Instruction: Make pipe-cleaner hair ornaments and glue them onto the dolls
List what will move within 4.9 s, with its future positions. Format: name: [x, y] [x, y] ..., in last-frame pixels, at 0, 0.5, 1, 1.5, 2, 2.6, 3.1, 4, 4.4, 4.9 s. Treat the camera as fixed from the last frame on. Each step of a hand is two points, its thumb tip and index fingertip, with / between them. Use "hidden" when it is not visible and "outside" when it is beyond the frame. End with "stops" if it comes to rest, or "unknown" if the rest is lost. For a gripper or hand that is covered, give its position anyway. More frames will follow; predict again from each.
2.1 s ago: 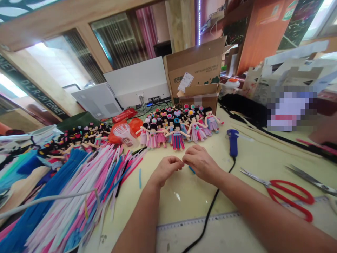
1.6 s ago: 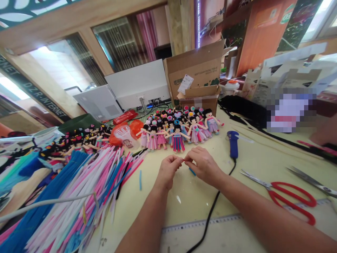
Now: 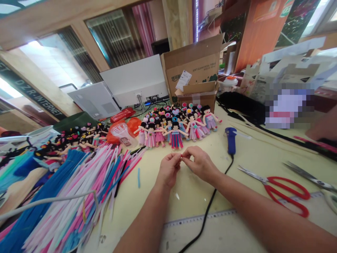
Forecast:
left hand: [182, 153]/[179, 160] [185, 161]/[180, 165] [182, 155]/[179, 161] [180, 151]/[181, 159] [184, 159]/[180, 163] [183, 153]/[180, 160] [184, 159]/[181, 164] [182, 153]/[179, 159] stops

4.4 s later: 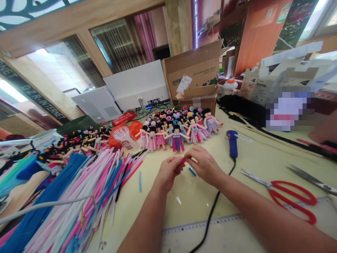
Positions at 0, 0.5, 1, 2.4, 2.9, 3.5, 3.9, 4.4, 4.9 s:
small hot-pink pipe-cleaner ornament: [183, 160] [183, 160] [184, 160] [189, 164] [183, 160] [184, 162] [182, 158] [183, 159] [184, 161]
left hand: [184, 156]/[183, 163] [185, 158]/[182, 164] [185, 158]/[182, 163] [190, 165]/[188, 168] [185, 160]/[183, 164] [186, 160]/[183, 164] [182, 157]/[178, 162] [184, 158]/[181, 160] [185, 160]/[182, 161]
right hand: [186, 158]/[186, 162] [186, 158]/[186, 162] [187, 159]/[187, 163] [192, 162]/[189, 163] [185, 159]/[183, 162] stops

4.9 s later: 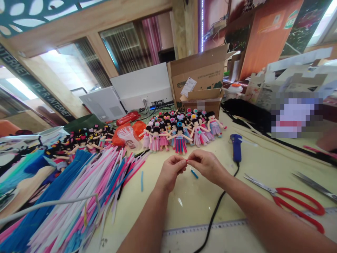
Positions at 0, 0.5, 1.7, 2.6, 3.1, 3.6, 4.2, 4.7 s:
small hot-pink pipe-cleaner ornament: [187, 162] [189, 166] [186, 160] [186, 159] [190, 167] [187, 162] [186, 160] [182, 158]
left hand: [188, 162]/[185, 163] [189, 167]/[189, 169] [188, 159]/[184, 162] [188, 160]/[184, 161] [190, 170]/[190, 172] [189, 163]/[186, 166] [188, 159]/[185, 163] [183, 156]/[181, 160]
right hand: [188, 161]/[189, 165] [192, 164]/[192, 167] [189, 159]/[189, 161] [189, 159]/[188, 162] [192, 168]/[192, 171] [191, 161]/[189, 164] [189, 160]/[188, 164] [186, 161]/[178, 160]

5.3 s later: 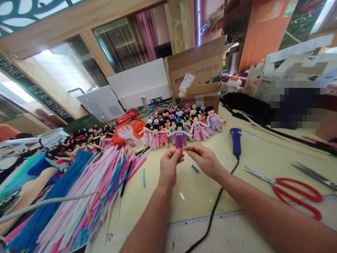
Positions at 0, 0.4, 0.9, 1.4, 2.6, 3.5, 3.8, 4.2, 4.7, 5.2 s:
small hot-pink pipe-cleaner ornament: [181, 150] [184, 151] [187, 155] [187, 155] [186, 153] [185, 153] [182, 153] [182, 152] [179, 151] [176, 150]
blue hot glue gun: [236, 140] [236, 140] [236, 140] [236, 140] [236, 140] [236, 140] [236, 140] [236, 140] [236, 139] [219, 131]
left hand: [182, 150]/[180, 152] [184, 151]/[184, 153] [187, 154]/[187, 155] [188, 154]/[187, 157] [188, 154]/[187, 156] [187, 153]/[185, 157] [184, 151]/[183, 156] [183, 152]/[181, 152] [180, 152]/[179, 152] [176, 150]/[175, 149]
right hand: [188, 152]/[182, 150] [187, 152]/[184, 152] [186, 154]/[190, 158] [187, 155]/[190, 159] [186, 156]/[187, 154] [185, 152]/[187, 154] [185, 152]/[186, 155] [190, 154]/[189, 153] [232, 139]/[240, 141] [214, 138]/[213, 138]

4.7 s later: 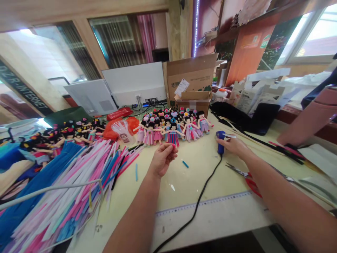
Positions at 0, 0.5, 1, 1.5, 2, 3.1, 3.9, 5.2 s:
blue hot glue gun: [221, 141] [207, 131] [193, 145] [189, 150] stops
right hand: [217, 140]/[223, 143] [204, 138]/[202, 138] [187, 151]/[187, 150] [183, 156]/[190, 158] [183, 155]/[191, 157] [183, 153]/[190, 156] [184, 152]/[189, 155] [183, 153]/[187, 155]

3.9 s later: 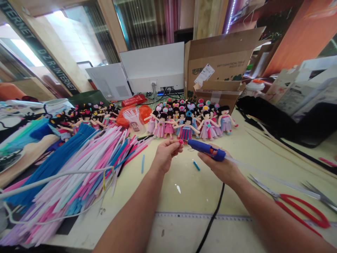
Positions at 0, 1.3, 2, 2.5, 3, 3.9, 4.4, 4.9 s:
blue hot glue gun: [208, 150] [206, 151] [206, 150] [206, 150] [206, 150] [205, 151] [233, 143] [241, 151]
right hand: [197, 153]/[203, 157] [197, 154]/[201, 157] [197, 154]/[203, 158] [197, 154]/[202, 157] [197, 154]/[202, 158] [197, 154]/[201, 157] [223, 145]/[223, 150] [244, 160]/[251, 166]

